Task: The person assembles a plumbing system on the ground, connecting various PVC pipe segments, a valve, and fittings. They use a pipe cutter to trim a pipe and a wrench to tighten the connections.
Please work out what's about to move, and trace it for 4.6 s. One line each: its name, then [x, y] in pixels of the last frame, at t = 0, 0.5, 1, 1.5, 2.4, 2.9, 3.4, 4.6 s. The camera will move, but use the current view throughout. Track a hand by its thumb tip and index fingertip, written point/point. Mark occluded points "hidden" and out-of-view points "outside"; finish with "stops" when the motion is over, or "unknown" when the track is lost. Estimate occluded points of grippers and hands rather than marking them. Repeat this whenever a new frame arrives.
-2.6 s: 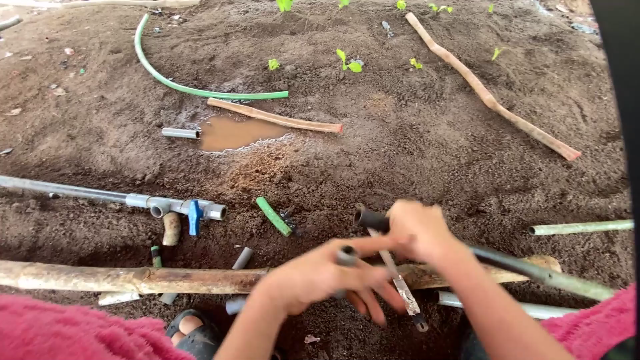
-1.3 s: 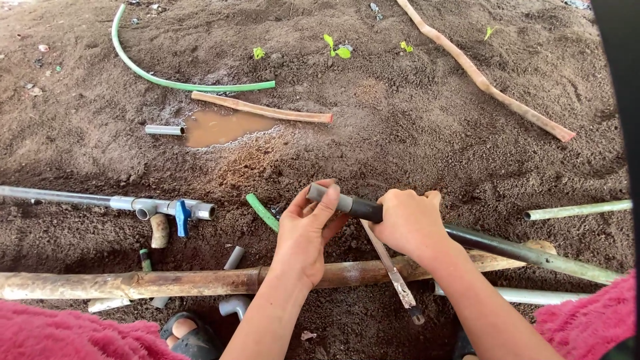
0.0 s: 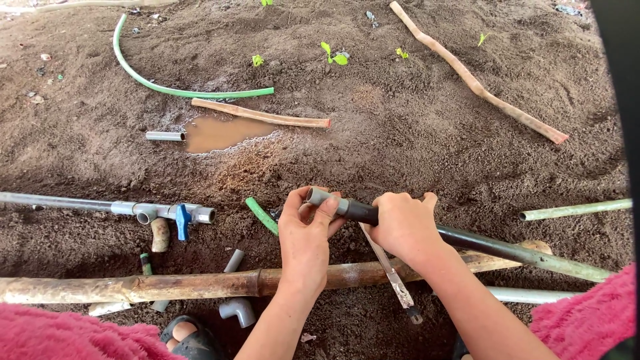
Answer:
short grey PVC pipe piece: [328, 201] [332, 200] [331, 209] [314, 224] [317, 221] [331, 220] [345, 226] [332, 192]
long black and greenish pipe: [480, 243] [485, 250] [466, 260] [450, 258] [487, 237] [492, 217] [533, 187] [533, 187]
medium-length grey PVC pipe: [520, 295] [520, 295] [520, 295] [520, 295] [520, 295] [520, 295] [533, 294] [440, 232]
left hand: [334, 196]/[326, 189] [340, 188]/[326, 195] [342, 198]/[330, 198] [324, 211]/[316, 215] [335, 212]/[320, 215] [346, 208]/[331, 211] [356, 220]/[354, 219] [342, 183]/[337, 182]
right hand: [377, 224]/[377, 229] [365, 222]/[375, 226] [359, 228]/[374, 229] [364, 248]/[366, 221] [392, 232]/[385, 250] [421, 214]/[429, 229] [495, 308]/[499, 305] [417, 214]/[410, 224]

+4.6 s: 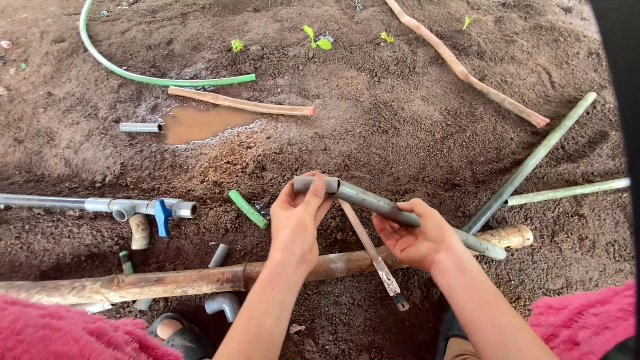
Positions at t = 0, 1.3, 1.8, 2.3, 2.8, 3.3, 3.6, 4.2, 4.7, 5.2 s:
short grey PVC pipe piece: [315, 185] [282, 221] [295, 239] [284, 236] [296, 262] [318, 248] [314, 250] [289, 269] [291, 272] [287, 278]
long black and greenish pipe: [532, 163] [532, 163] [532, 163] [532, 163] [532, 163] [532, 163] [532, 163] [511, 179] [404, 170] [306, 210]
medium-length grey PVC pipe: [425, 222] [469, 175] [413, 142] stops
left hand: [325, 176]/[320, 174] [287, 207]/[282, 216] [305, 227]/[286, 238] [270, 230]/[275, 240] [282, 264]/[267, 255] [292, 232]/[304, 233] [310, 240]/[305, 240] [281, 244]/[289, 240] [274, 242]/[292, 243] [278, 251]/[288, 249]
right hand: [402, 204]/[396, 214] [402, 175]/[409, 183] [304, 247]/[301, 229] [283, 250]/[292, 242] [292, 268]/[302, 266] [312, 245]/[323, 255] [306, 243]/[322, 254] [463, 228]/[498, 232] [325, 213]/[333, 221] [356, 202]/[353, 187]

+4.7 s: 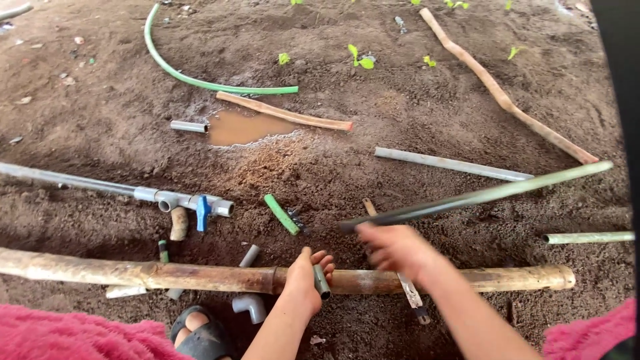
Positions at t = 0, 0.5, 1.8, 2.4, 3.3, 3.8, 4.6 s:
short grey PVC pipe piece: [321, 281] [316, 285] [301, 267] [258, 257] [246, 272] hidden hidden
long black and greenish pipe: [480, 196] [356, 221] [364, 221] [404, 247] [406, 265] [410, 254] [377, 226]
left hand: [308, 249]/[325, 252] [311, 258]/[320, 258] [293, 242]/[292, 237] [251, 237]/[249, 239] [239, 252]/[242, 246] [216, 250]/[221, 254] [205, 210]/[193, 211]
right hand: [364, 227]/[370, 235] [393, 220]/[390, 204] [370, 243]/[371, 228] [376, 256]/[372, 240] [389, 267]/[388, 254] [390, 259]/[388, 245] [389, 253]/[391, 237]

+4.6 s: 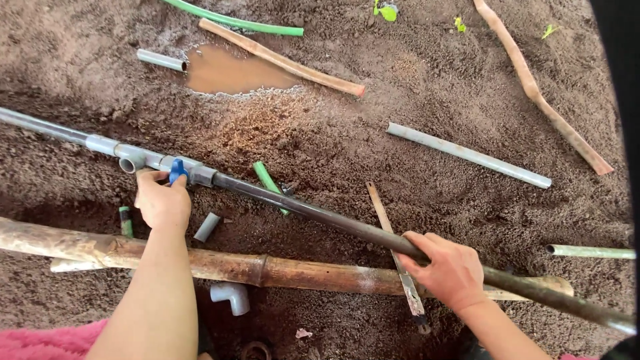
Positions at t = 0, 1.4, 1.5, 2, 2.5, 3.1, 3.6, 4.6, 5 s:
long black and greenish pipe: [425, 254] [409, 244] [410, 245] [413, 221] [419, 220] [428, 240] [410, 277] [444, 245] [451, 249]
grey pipe assembly with blue-handled valve: [102, 145] [98, 143] [98, 143] [83, 116] [47, 125] outside [33, 141] [22, 158] [201, 219]
left hand: [181, 177]/[165, 177] [184, 179]/[170, 184] [185, 178]/[172, 183] [181, 142]/[171, 157] [156, 129]/[120, 180] [117, 118]/[84, 178] [157, 144]/[114, 195] [163, 147]/[125, 207] [337, 221]/[308, 235]
right hand: [400, 256]/[404, 237] [370, 246]/[369, 226] [369, 245]/[368, 224] [380, 222]/[380, 201] [395, 221]/[388, 201] [400, 236]/[383, 211] [364, 287]/[347, 257] [415, 245]/[413, 220] [417, 241]/[419, 232]

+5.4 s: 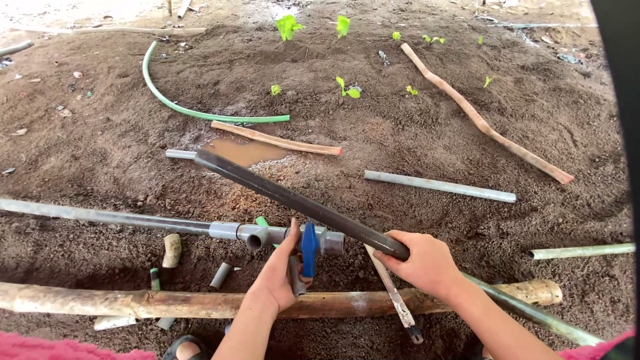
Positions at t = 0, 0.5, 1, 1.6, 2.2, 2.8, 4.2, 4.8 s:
short grey PVC pipe piece: [296, 276] [255, 266] [214, 256] [243, 252] [251, 257] [255, 270] [254, 263] [258, 263]
long black and greenish pipe: [405, 254] [410, 258] [430, 271] [420, 283] [440, 276] [421, 296] [451, 267] [464, 291]
grey pipe assembly with blue-handled valve: [224, 230] [184, 228] [147, 226] [142, 214] [143, 222] [165, 231] [160, 230] [167, 235]
left hand: [296, 220]/[313, 246] [264, 213]/[269, 228] [212, 217]/[212, 229] [184, 234]/[215, 203] [198, 238]/[222, 213] [220, 224]/[238, 238] [226, 215]/[241, 231] [237, 221]/[243, 232]
right hand: [377, 254]/[381, 253] [384, 257]/[394, 262] [414, 278]/[416, 278] [410, 291]/[408, 287] [425, 285]/[430, 277] [405, 303]/[407, 295] [395, 270]/[402, 269] [422, 291]/[413, 291]

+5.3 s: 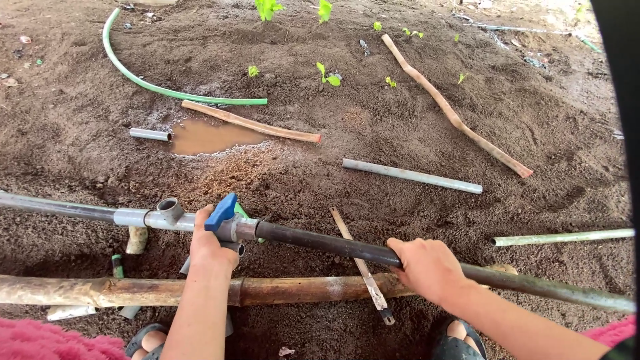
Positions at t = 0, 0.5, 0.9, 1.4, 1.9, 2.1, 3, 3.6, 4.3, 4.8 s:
short grey PVC pipe piece: [233, 247] [235, 257] [233, 250] [232, 245] [242, 223] [247, 216] [232, 214] [224, 239] [219, 238] [218, 237]
long black and greenish pipe: [438, 267] [436, 257] [438, 245] [407, 266] [396, 277] stops
medium-length grey PVC pipe: [413, 176] [413, 176] [413, 176] [413, 176] [413, 176] [412, 178] [384, 207] [406, 238] [377, 252] [411, 235]
grey pipe assembly with blue-handled valve: [130, 217] [133, 226] [131, 220] [136, 214] [155, 192] [168, 185] [130, 178] [111, 207] [105, 207] [112, 205]
left hand: [210, 205]/[214, 216] [214, 217]/[219, 233] [211, 209]/[220, 224] [210, 204]/[220, 222] [220, 184]/[227, 205] [228, 179]/[233, 193] [205, 168]/[220, 185] [190, 189]/[207, 206] [188, 190]/[208, 202] [184, 196]/[202, 207]
right hand: [408, 267]/[396, 268] [399, 271]/[397, 272] [397, 255]/[398, 256] [372, 252]/[381, 232] [389, 187]/[387, 177] [391, 177]/[390, 172] [336, 204]/[337, 202] [335, 241]/[334, 228] [313, 259]/[325, 258] [360, 233]/[369, 213]

